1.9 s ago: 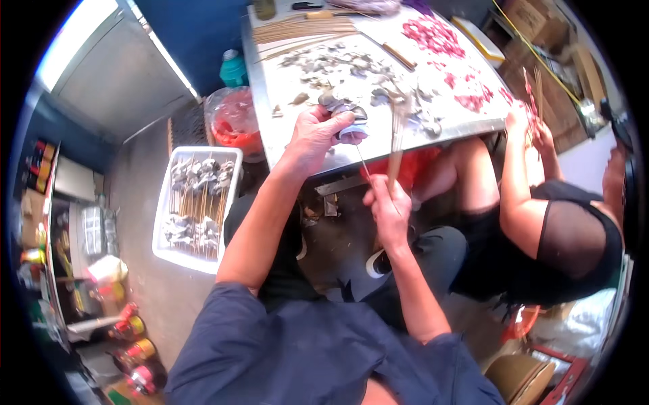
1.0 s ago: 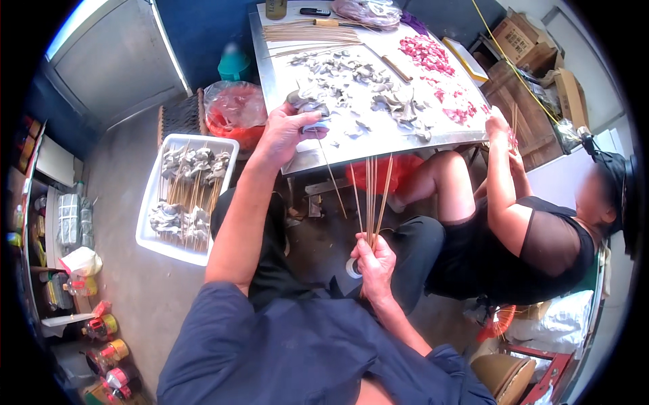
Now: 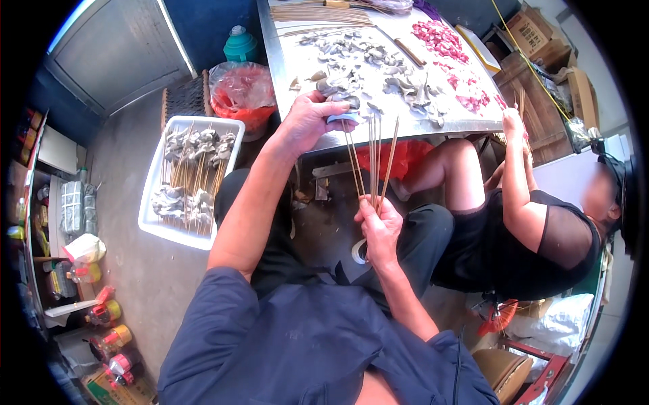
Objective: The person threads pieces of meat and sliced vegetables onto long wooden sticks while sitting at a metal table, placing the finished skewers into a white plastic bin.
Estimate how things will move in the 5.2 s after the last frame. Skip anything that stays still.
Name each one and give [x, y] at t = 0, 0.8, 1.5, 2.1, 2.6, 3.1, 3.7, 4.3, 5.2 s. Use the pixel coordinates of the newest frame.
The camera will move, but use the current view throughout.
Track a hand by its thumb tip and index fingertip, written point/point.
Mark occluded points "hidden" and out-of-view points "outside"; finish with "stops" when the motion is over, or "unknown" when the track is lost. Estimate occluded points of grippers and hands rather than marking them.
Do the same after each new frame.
bundle of wooden sticks: [377, 180] [375, 178] [380, 177] [388, 176] [381, 186] [379, 191] [381, 185] [377, 180] [350, 205]
double-stick mushroom skewer: [342, 107] [344, 112] [354, 119] [366, 126] [362, 141] [363, 149] [364, 153] [363, 156] [330, 197]
left hand: [345, 105]/[349, 98] [347, 108]/[352, 97] [358, 111]/[364, 106] [365, 117]/[367, 103] [354, 118]/[355, 113] [359, 123]/[361, 119] [363, 124]/[364, 124] [363, 128]/[363, 127] [330, 167]/[331, 171]
right hand: [365, 201]/[361, 202] [365, 198]/[361, 199] [366, 196]/[363, 196] [372, 195]/[370, 196] [368, 205]/[365, 205] [365, 206]/[362, 207] [364, 201]/[362, 201] [361, 191]/[358, 193] [334, 216]/[327, 213]

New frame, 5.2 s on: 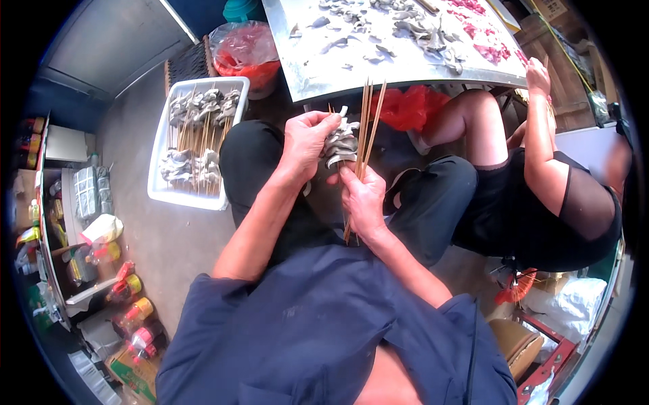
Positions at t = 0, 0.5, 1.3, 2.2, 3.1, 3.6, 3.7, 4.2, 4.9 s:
bundle of wooden sticks: [363, 155] [356, 158] [338, 162] [330, 164] [321, 168] [324, 173] [327, 172] [318, 163] [384, 88]
double-stick mushroom skewer: [341, 147] [334, 151] [156, 157] [175, 164] [181, 121] [181, 115] [181, 115] hidden hidden
left hand: [339, 115]/[340, 119] [332, 125]/[334, 127] [144, 155]/[147, 149] [191, 170]/[184, 164] [191, 142]/[193, 137] [209, 161]/[206, 160] [210, 160]/[207, 157] [210, 113]/[212, 116] [329, 18]/[344, 34]
right hand: [345, 167]/[338, 164] [337, 167]/[332, 166] [327, 178]/[319, 184] [324, 181]/[319, 187] [325, 183]/[317, 191] [328, 188]/[319, 195] [330, 187]/[321, 193] [329, 192]/[322, 190] [376, 102]/[369, 103]

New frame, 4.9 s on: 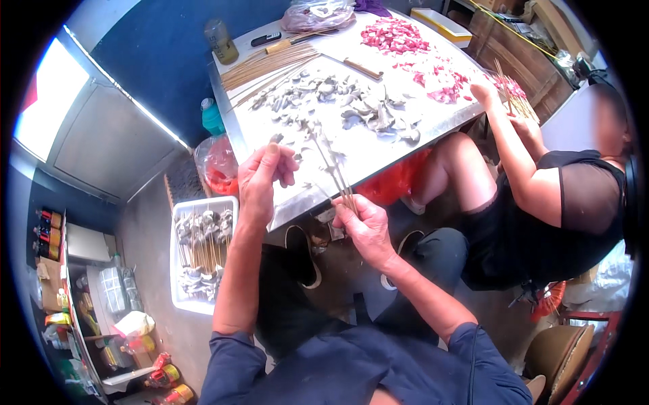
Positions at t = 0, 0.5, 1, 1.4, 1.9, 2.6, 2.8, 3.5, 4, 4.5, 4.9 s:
bundle of wooden sticks: [345, 189] [392, 171] [407, 179] [412, 174] [419, 168] [430, 157] [405, 161] [374, 170] [374, 171] [389, 164] [388, 164]
single-stick mushroom skewer: [320, 190] [366, 152] [388, 158] [392, 151] [398, 142] [414, 127] [382, 137] [343, 145] [342, 146] [363, 138] [361, 138]
pale oyster mushroom piece: hidden hidden hidden hidden hidden [359, 82] [326, 98] [324, 105] [332, 112] [363, 132] [361, 134]
left hand: [272, 145]/[291, 153] [332, 92]/[336, 90] [358, 91]/[364, 87] [357, 96]/[361, 95] [349, 98]/[358, 92] [361, 76]/[360, 77] [326, 93]/[325, 87] [307, 97]/[316, 96] [316, 105]/[315, 107] [334, 96]/[329, 93] [322, 86]/[318, 84]
right hand: [340, 207]/[335, 208] [381, 190]/[374, 190] [397, 192]/[390, 193] unknown

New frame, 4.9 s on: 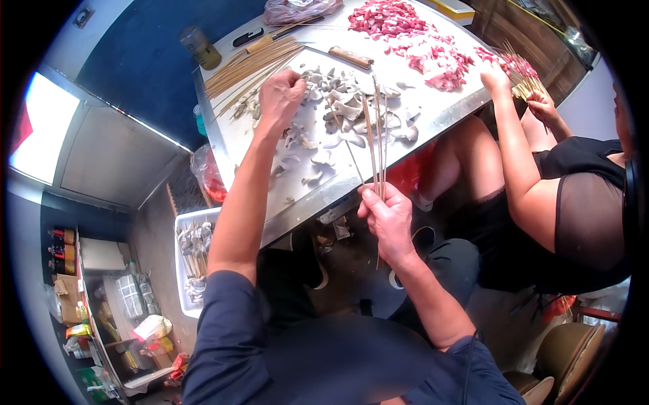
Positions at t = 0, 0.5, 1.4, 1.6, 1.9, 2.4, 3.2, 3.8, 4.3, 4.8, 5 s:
bundle of wooden sticks: [379, 172] [367, 177] [377, 174] [379, 174] [377, 174] [377, 176] [369, 180] [375, 179] [376, 178] [369, 181] [366, 182]
single-stick mushroom skewer: [347, 145] [331, 150] [352, 148] [349, 144] [347, 144] [346, 145] [336, 151] [342, 148] [344, 148] [336, 153] [332, 155]
pale oyster mushroom piece: [347, 140] [332, 147] [352, 141] [350, 139] [348, 139] [348, 140] [338, 149] [346, 147] [349, 146] [342, 151] [339, 153]
grey oyster mushroom piece: hidden [302, 100] [341, 135] [343, 131] [342, 131] [341, 132] [331, 142] hidden hidden hidden hidden
grey oyster mushroom piece: hidden hidden hidden hidden hidden hidden [313, 107] [335, 136] [337, 135] hidden hidden
grey oyster mushroom piece: hidden hidden hidden hidden hidden hidden hidden hidden [297, 98] [300, 114] [301, 115]
left hand: [305, 85]/[302, 83] [305, 104]/[301, 93] [323, 150]/[346, 130] [299, 96]/[304, 87] [313, 96]/[311, 90] [318, 95]/[323, 90] [308, 108]/[308, 103] [283, 92]/[286, 87] [303, 97]/[303, 90] [308, 118]/[310, 108] [307, 116]/[305, 106]
right hand: [368, 190]/[362, 193] [357, 197]/[352, 200] [366, 190]/[359, 191] [367, 190]/[361, 193] [366, 190]/[360, 192] [365, 192]/[359, 194] [358, 197]/[352, 199] [363, 193]/[357, 197] [364, 195]/[359, 197] unknown

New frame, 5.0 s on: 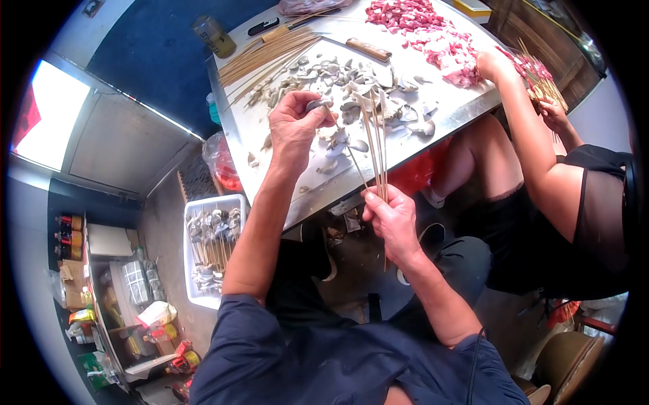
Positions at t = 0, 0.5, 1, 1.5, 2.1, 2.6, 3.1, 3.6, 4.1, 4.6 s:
bundle of wooden sticks: [381, 175] [380, 177] [389, 175] [392, 172] [392, 175] [389, 175] [389, 175] [390, 176] [401, 172] [400, 172]
single-stick mushroom skewer: [348, 146] [346, 147] [360, 145] [361, 138] [359, 139] [354, 140] [357, 142] [359, 144] [372, 132] [370, 132]
pale oyster mushroom piece: [355, 145] [353, 147] [367, 144] [369, 139] [368, 141] [363, 142] [366, 144] [368, 147] [380, 136] [378, 138]
grey oyster mushroom piece: [317, 104] [319, 105] [352, 131] [353, 126] [350, 129] hidden hidden hidden hidden hidden
grey oyster mushroom piece: hidden hidden hidden hidden [328, 97] [334, 95] [330, 99] [348, 120] [364, 121] hidden
left hand: [323, 105]/[321, 96] [324, 106]/[320, 99] [341, 127]/[350, 127] [354, 73]/[349, 70] [322, 85]/[329, 80] [325, 92]/[331, 84] [323, 92]/[323, 89] [343, 116]/[344, 112] [346, 87]/[352, 78] [349, 91]/[363, 83]

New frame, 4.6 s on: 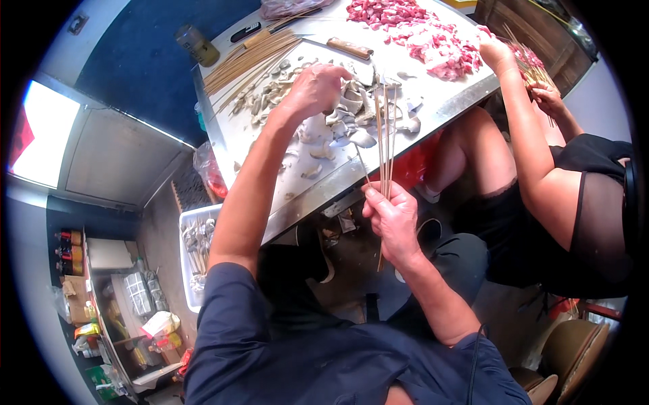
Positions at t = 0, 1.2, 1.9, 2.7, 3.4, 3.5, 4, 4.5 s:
single-stick mushroom skewer: [352, 134] hidden [340, 141] [350, 137] [339, 143] [340, 144] [346, 146] [376, 179]
pale oyster mushroom piece: [361, 139] hidden [351, 146] [359, 141] [349, 149] [351, 149] [357, 151] [384, 188]
grey oyster mushroom piece: hidden [312, 99] [322, 102] [341, 117] hidden hidden hidden hidden
grey oyster mushroom piece: hidden hidden hidden hidden [319, 102] [322, 102] [335, 121] [365, 158]
left hand: [330, 92]/[345, 82] [313, 97]/[311, 88] [319, 106]/[315, 97] [315, 90]/[312, 85] [315, 103]/[314, 96] [316, 105]/[316, 97] [337, 123]/[333, 110] [370, 157]/[371, 147]

